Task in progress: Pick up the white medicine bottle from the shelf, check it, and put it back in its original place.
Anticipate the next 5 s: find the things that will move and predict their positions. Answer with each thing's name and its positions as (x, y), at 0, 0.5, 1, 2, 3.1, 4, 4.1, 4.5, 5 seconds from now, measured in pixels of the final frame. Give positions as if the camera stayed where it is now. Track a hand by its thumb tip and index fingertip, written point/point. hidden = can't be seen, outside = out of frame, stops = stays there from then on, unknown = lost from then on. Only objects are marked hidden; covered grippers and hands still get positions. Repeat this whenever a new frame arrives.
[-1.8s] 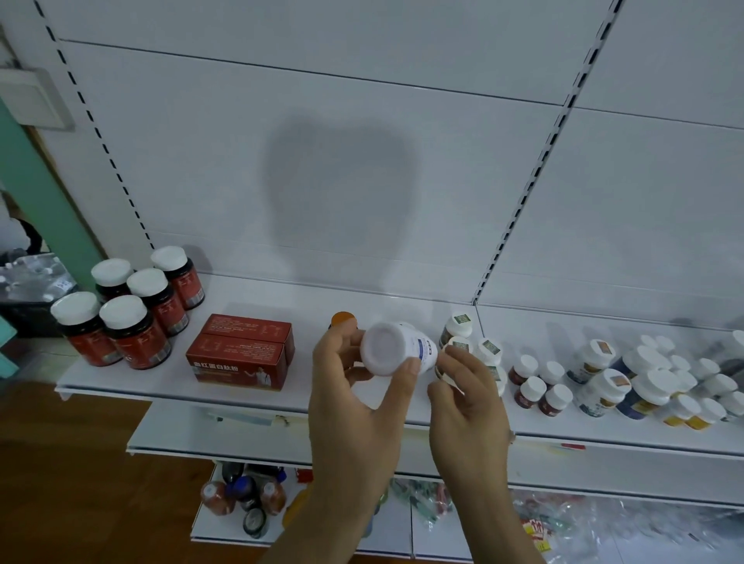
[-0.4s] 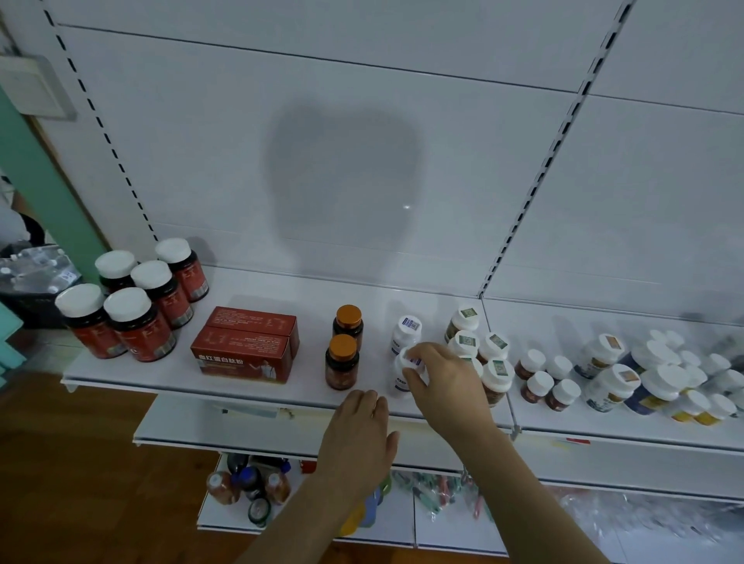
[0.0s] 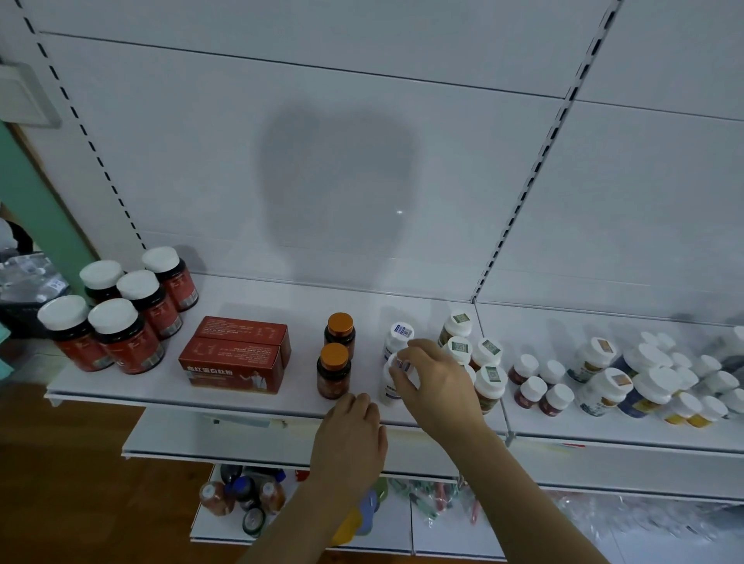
white medicine bottle with blue label: (398, 340) (393, 338) (401, 318) (425, 320) (410, 325) (409, 330) (408, 330) (418, 330) (422, 324)
left hand: (385, 420)/(376, 403) (384, 420)/(378, 408) (386, 406)/(382, 400) (402, 344)/(389, 318) (370, 337)/(372, 325) (376, 340)/(376, 321) (376, 339)/(375, 323) (378, 339)/(392, 327) (391, 336)/(397, 326)
right hand: (399, 366)/(402, 358) (397, 332)/(403, 333) (417, 308)/(416, 304) (469, 329)/(466, 306) (455, 331)/(455, 314) (451, 329)/(451, 316) (453, 328)/(451, 316) (424, 333)/(474, 298) (456, 331)/(469, 312)

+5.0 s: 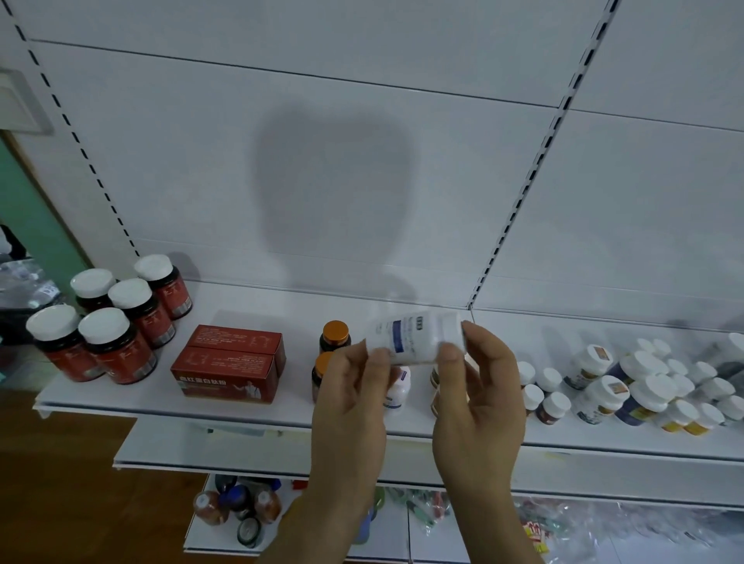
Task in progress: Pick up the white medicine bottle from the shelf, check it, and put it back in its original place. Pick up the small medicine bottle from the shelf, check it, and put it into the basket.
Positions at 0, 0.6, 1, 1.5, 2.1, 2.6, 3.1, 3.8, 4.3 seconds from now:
white medicine bottle with blue label: (415, 337) (406, 353) (410, 353) (398, 344) stops
small white bottle with orange and green label: (437, 401) (437, 401) (437, 401) (437, 401) (437, 401) (447, 420) (593, 451) outside outside
left hand: (383, 349)/(390, 339) (417, 372)/(364, 323) (412, 392)/(378, 344) (394, 438)/(372, 402) (386, 438)/(369, 398) (389, 450)/(371, 402) (447, 418)/(440, 416) (512, 415)/(486, 389) (496, 397)/(473, 363)
right hand: (450, 344)/(462, 325) (446, 381)/(435, 343) (432, 330)/(438, 325) (402, 333)/(406, 328) (420, 332)/(420, 323) (459, 397)/(466, 392) (485, 379)/(493, 374) (567, 390)/(564, 370) (557, 379)/(555, 365)

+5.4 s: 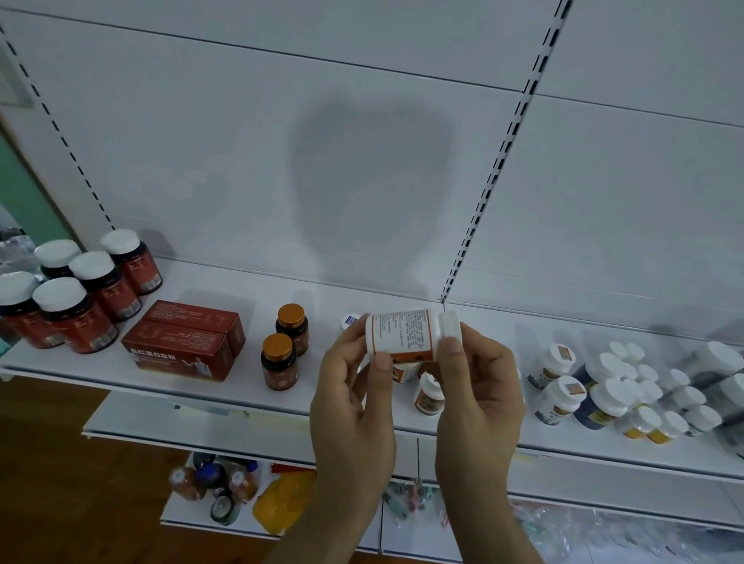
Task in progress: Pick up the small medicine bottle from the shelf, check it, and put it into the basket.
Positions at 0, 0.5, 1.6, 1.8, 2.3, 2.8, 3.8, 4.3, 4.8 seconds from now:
small white bottle with orange and green label: (413, 336) (417, 339) (425, 345) (432, 339) (431, 353) (430, 370) (397, 387) stops
small white bottle with orange and green label: (430, 393) (430, 393) (430, 393) (430, 393) (430, 393) (430, 393) (431, 390) (431, 389) (449, 379)
left hand: (386, 352)/(374, 323) (393, 352)/(377, 328) (389, 351)/(398, 342) (412, 357)/(395, 332) (442, 369)/(390, 317) (437, 391)/(397, 349) (397, 441)/(381, 406) (400, 438)/(383, 409) (437, 419)/(425, 397)
right hand: (454, 344)/(454, 328) (461, 346)/(458, 330) (437, 341)/(473, 322) (471, 344)/(473, 329) (471, 371)/(457, 356) (463, 340)/(457, 348) (409, 382)/(411, 373) (437, 389)/(442, 378) (470, 361)/(476, 362)

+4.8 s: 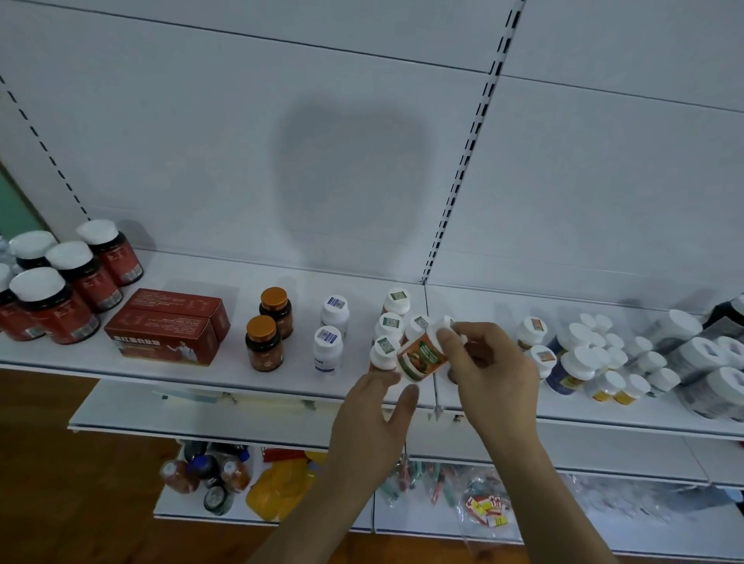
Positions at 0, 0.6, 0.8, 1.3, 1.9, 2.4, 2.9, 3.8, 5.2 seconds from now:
small white bottle with orange and green label: (428, 350) (447, 339) (445, 337) (433, 331) (433, 333) (425, 325) (414, 324) (422, 330) (430, 348)
left hand: (417, 386)/(406, 369) (415, 358)/(407, 339) (413, 351)/(401, 328) (401, 350)/(389, 320) (402, 342)/(386, 316) (395, 333)/(380, 310) (383, 340)/(377, 325) (382, 341)/(403, 337) (438, 382)/(406, 341)
right hand: (446, 330)/(451, 331) (481, 336)/(483, 326) (485, 334)/(484, 329) (475, 332)/(470, 326) (470, 331)/(467, 324) (462, 331)/(457, 318) (452, 331)/(452, 312) (415, 340)/(459, 308) (452, 327)/(457, 322)

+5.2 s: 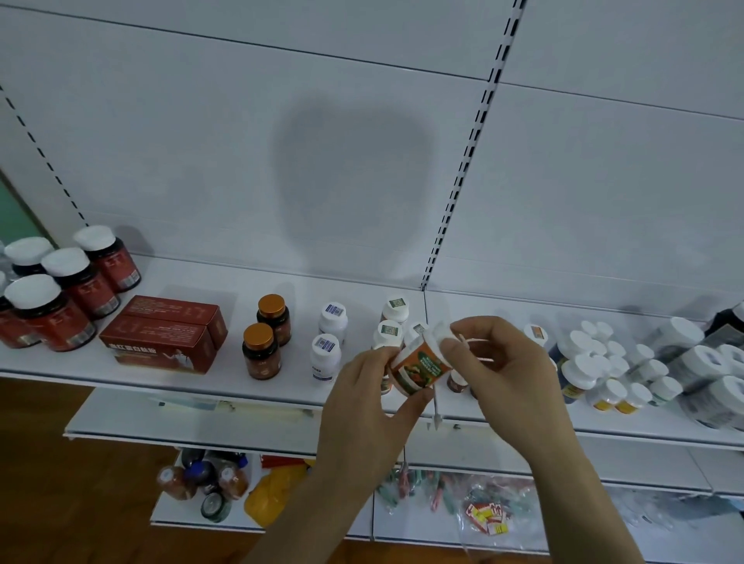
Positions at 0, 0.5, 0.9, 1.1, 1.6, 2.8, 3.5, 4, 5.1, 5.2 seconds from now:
small white bottle with orange and green label: (424, 361) (411, 375) stops
small white bottle with short orange and green label: (387, 336) (387, 336) (387, 336) (387, 336) (385, 331) (420, 318) (409, 311) (393, 309) (398, 303) (400, 302)
left hand: (434, 392)/(402, 351) (382, 414)/(367, 382) (378, 412)/(367, 389) (376, 408)/(368, 388) (374, 409)/(367, 384) (388, 336)/(382, 318) (376, 323)/(375, 310) (363, 320)/(358, 306) (364, 314)/(364, 306) (374, 318)/(366, 300)
right hand: (448, 337)/(453, 332) (415, 379)/(420, 367) (417, 371)/(420, 361) (411, 346)/(412, 336) (382, 324)/(394, 326) (452, 321)/(452, 307) (446, 320)/(448, 304) (435, 316)/(437, 305) (414, 315)/(431, 299) (423, 310)/(433, 300)

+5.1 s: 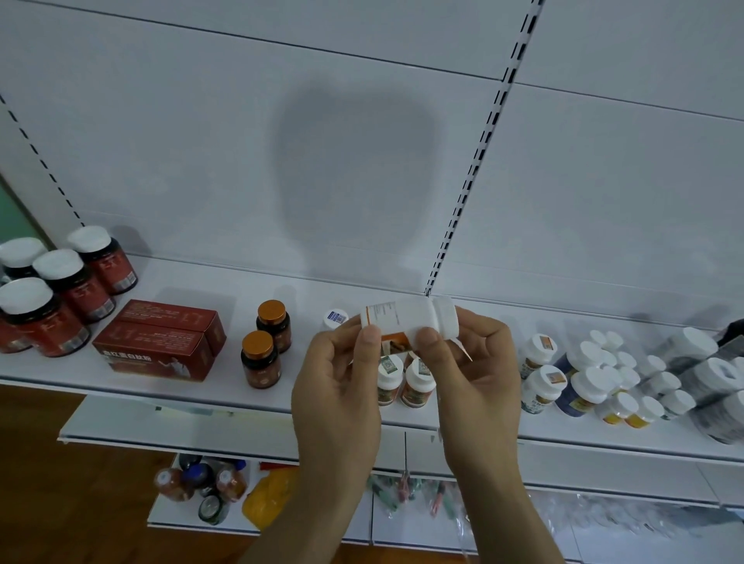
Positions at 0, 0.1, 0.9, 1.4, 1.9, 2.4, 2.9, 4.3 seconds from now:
small white bottle with short orange and green label: (409, 322) (412, 322) (407, 321) (418, 328) (429, 323) (438, 344) (485, 367) hidden
left hand: (371, 332)/(371, 321) (383, 336)/(373, 315) (367, 328)/(372, 338) (387, 343)/(396, 337) (412, 332)/(386, 311) (428, 377)/(415, 316) (470, 404)/(470, 348) unknown
right hand: (425, 332)/(442, 314) (435, 328)/(444, 315) (450, 331)/(447, 296) (424, 342)/(465, 301) (462, 343)/(464, 314) (455, 319)/(464, 317) (510, 344)/(499, 322) unknown

